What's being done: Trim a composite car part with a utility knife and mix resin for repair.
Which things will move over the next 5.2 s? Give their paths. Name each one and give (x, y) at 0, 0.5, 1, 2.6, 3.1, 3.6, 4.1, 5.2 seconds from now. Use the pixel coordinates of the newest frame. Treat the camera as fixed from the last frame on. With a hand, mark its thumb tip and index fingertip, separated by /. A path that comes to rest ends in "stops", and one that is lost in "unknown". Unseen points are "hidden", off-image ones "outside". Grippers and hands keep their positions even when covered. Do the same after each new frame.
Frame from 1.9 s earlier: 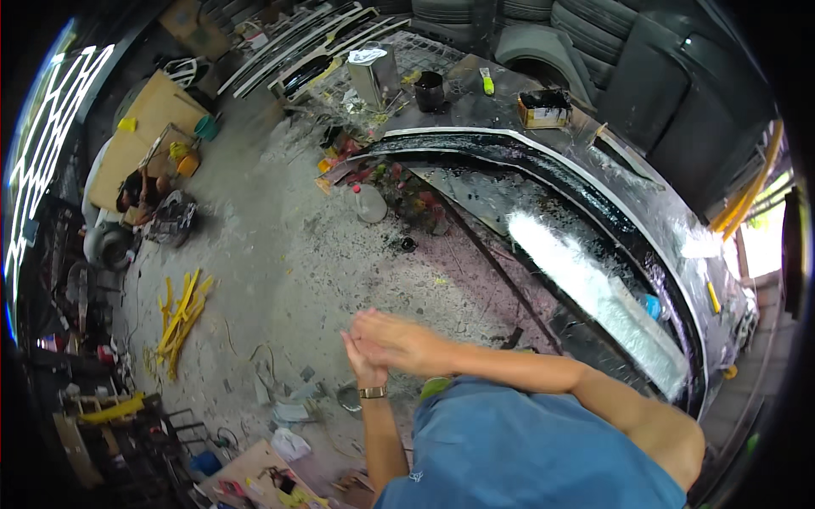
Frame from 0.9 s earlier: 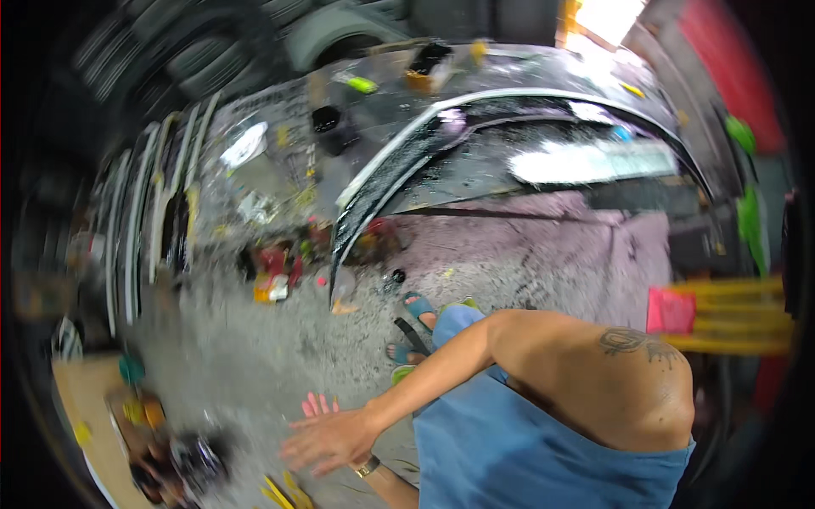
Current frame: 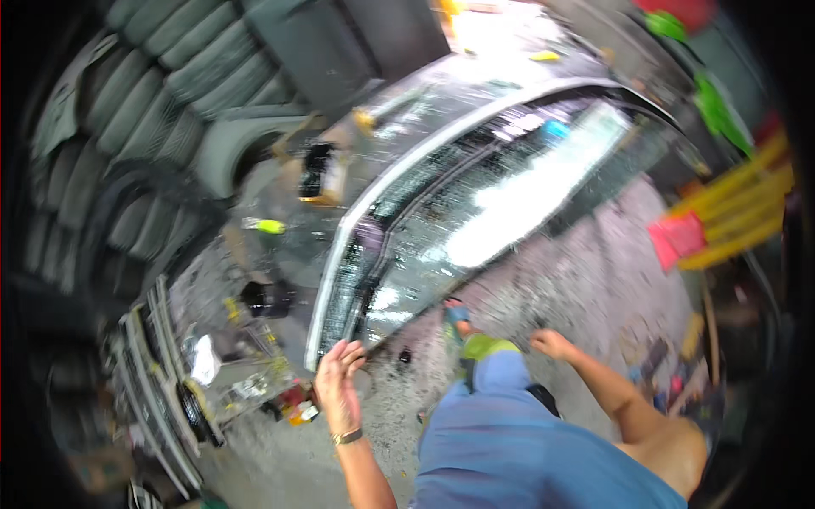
black-stained cut-open resin container: (322, 173) (322, 173) (323, 182) (295, 185) (297, 196) (301, 202) (306, 210) (228, 388)
left hand: (329, 359)/(340, 341) (302, 194)/(313, 213) (312, 211)/(313, 217) (278, 222)/(286, 227) (277, 236)/(288, 236) (284, 244)/(294, 244) (288, 255)/(298, 255) (259, 435)/(251, 422)
right hand: (531, 345)/(531, 343) (557, 334)/(554, 335) (546, 234)/(542, 237) (505, 207)/(507, 204) (517, 223)/(508, 214) (516, 223)/(503, 214) (512, 234)/(501, 216) (518, 186)/(520, 197)

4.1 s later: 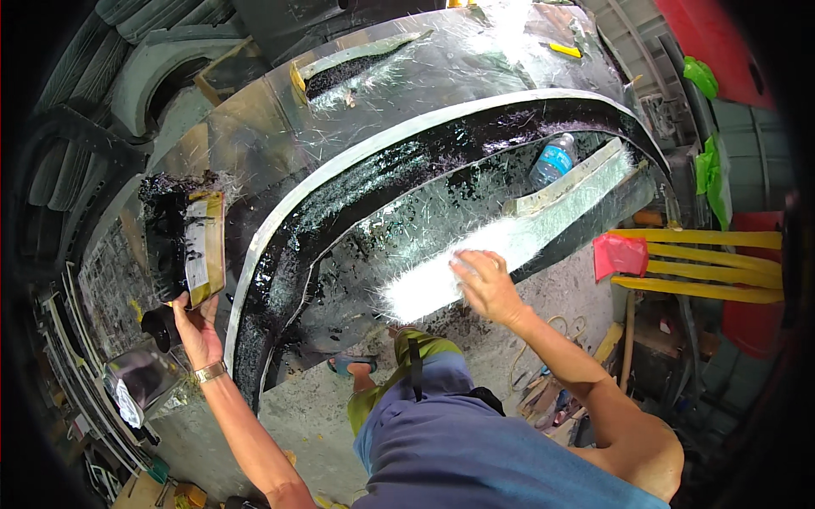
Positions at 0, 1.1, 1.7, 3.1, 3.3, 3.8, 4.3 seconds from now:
black-stained cut-open resin container: (187, 244) (167, 468) outside (165, 500) (148, 493) (120, 474) (115, 462)
left hand: (176, 296)/(188, 290) (205, 494)/(191, 478) outside (175, 505)/(176, 501) (158, 500)/(158, 496) (128, 478)/(129, 477) (121, 466)/(120, 463)
right hand: (459, 286)/(451, 262) (487, 239)/(484, 248) (323, 343)/(307, 332) (222, 474)/(225, 474) (214, 473)/(216, 470) (164, 475)/(166, 472) (114, 422)/(115, 419)

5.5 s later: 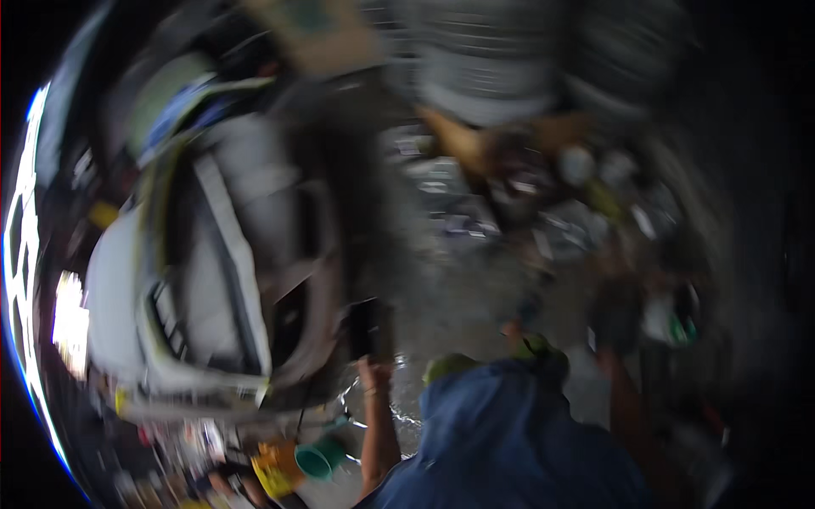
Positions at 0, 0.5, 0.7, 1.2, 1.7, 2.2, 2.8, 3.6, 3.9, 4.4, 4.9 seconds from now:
black-stained cut-open resin container: (369, 330) (400, 277) (401, 258) (416, 238) (416, 235) (442, 217) (490, 180) (512, 168) (505, 169) (484, 166) (474, 171)
plastic scoop with long wooden handle: hidden (537, 179) (534, 177) (548, 159) (541, 173) (560, 181) (594, 191) (610, 169) (603, 181) (557, 157) (548, 172)
left hand: (369, 353)/(377, 363) (391, 298)/(399, 305) (393, 278)/(400, 287) (403, 257)/(409, 266) (403, 254)/(407, 262) (429, 236)/(423, 235) (482, 198)/(478, 201) (503, 182)/(499, 185) (495, 185)/(490, 187) (476, 183)/(473, 186) (466, 187)/(461, 189)
right hand: (602, 333)/(599, 336) (553, 180)/(554, 205) (540, 187)/(527, 201) (570, 174)/(573, 181) (570, 188)/(575, 189) (618, 210)/(619, 211) (675, 267)/(677, 264) (699, 263)/(704, 250) (690, 262)/(689, 256) (583, 173)/(585, 179) (589, 188)/(592, 195)

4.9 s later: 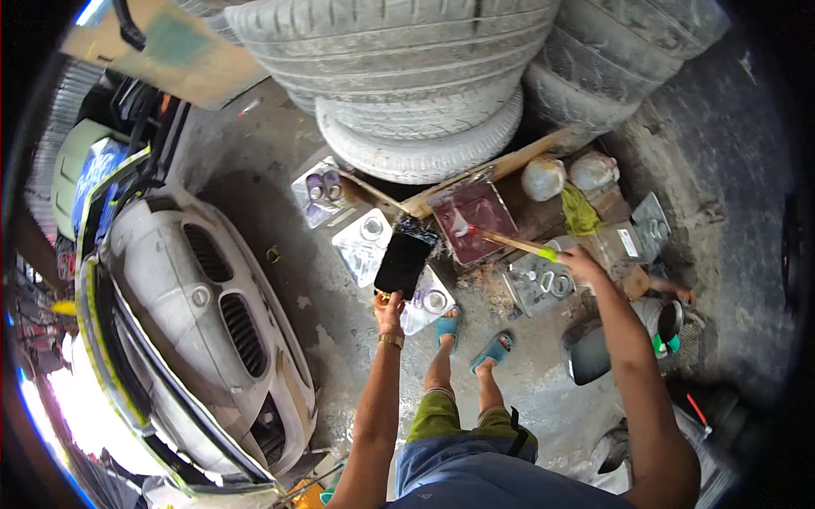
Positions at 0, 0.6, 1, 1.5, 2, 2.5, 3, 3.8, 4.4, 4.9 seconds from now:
black-stained cut-open resin container: (405, 260) (408, 264) (454, 249) (459, 238) (430, 244) (411, 246) (417, 250) (452, 242) (473, 231) (432, 232)
plastic scoop with long wooden handle: (503, 239) (552, 271) (587, 283) (591, 269) (552, 257) (501, 234) (527, 248) (592, 280) (606, 279) (539, 253)
left hand: (397, 290)/(392, 289) (401, 292)/(396, 294) (445, 274)/(434, 274) (449, 262)/(439, 259) (419, 271)/(414, 271) (403, 277)/(396, 277) (406, 281)/(399, 277) (440, 266)/(433, 265) (457, 252)/(450, 252) (418, 261)/(412, 260)
right hand: (556, 257)/(559, 261) (638, 335)/(637, 340) (674, 394)/(674, 388) (674, 402)/(681, 387) (627, 325)/(627, 320) (547, 261)/(549, 263) (602, 274)/(599, 279) (678, 408)/(679, 393) (676, 420)/(684, 403) (597, 304)/(599, 302)

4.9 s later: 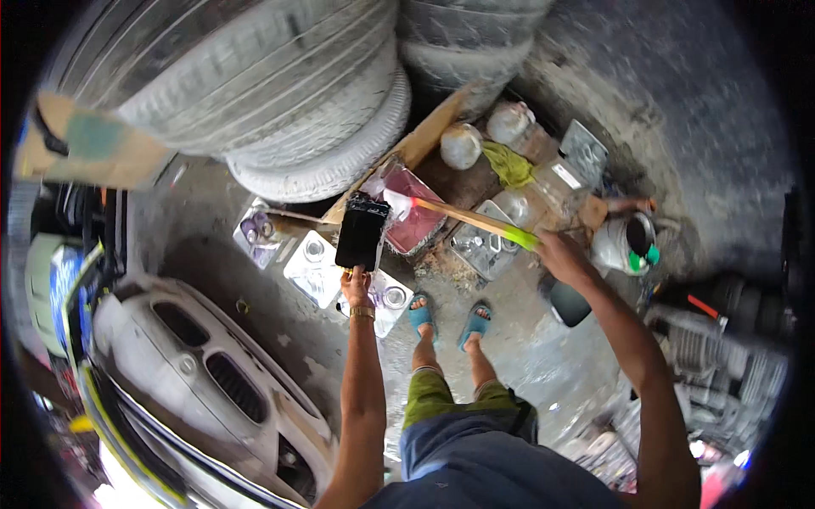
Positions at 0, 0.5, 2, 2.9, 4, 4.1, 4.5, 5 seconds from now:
black-stained cut-open resin container: (363, 233) (371, 222) (396, 230) (388, 215) (370, 232) (360, 238) (358, 252) (391, 233)
plastic scoop with long wooden handle: (463, 218) (438, 205) (542, 230) (536, 206) (456, 216) (447, 218) (495, 234) (543, 225)
left hand: (359, 264)/(355, 265) (362, 254)/(359, 255) (387, 257)/(384, 259) (386, 239)/(380, 240) (360, 264)/(351, 262) (347, 273)/(337, 270) (346, 285)/(337, 282) (385, 261)/(377, 260)
right hand: (540, 246)/(542, 244) (459, 224)/(461, 227) (684, 324)/(679, 308) (686, 340)/(691, 318) (496, 223)/(498, 219) (496, 220)/(497, 219) (599, 254)/(597, 261) (683, 304)/(674, 292)

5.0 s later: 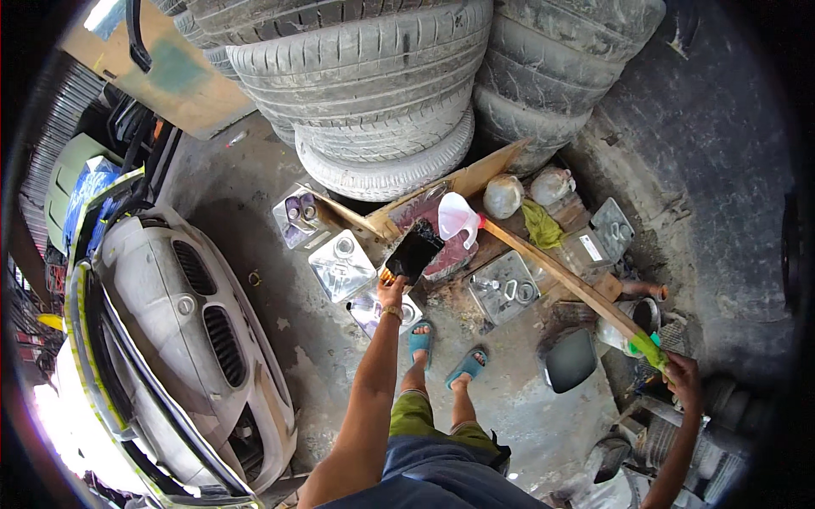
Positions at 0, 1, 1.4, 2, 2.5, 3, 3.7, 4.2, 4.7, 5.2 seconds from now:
black-stained cut-open resin container: (414, 252) (423, 236) (388, 242) (418, 240) (590, 404) outside outside outside outside outside
plastic scoop with long wooden handle: (553, 268) (554, 257) (492, 260) (504, 266) hidden hidden hidden hidden hidden hidden
left hand: (401, 275)/(394, 273) (400, 260)/(396, 260) (374, 267)/(368, 266) (362, 271)/(371, 259) (542, 411)/(543, 398) outside outside outside outside outside
right hand: (667, 365)/(661, 355) (658, 398)/(662, 383) (555, 328)/(553, 331) (523, 336)/(523, 334) outside outside unknown

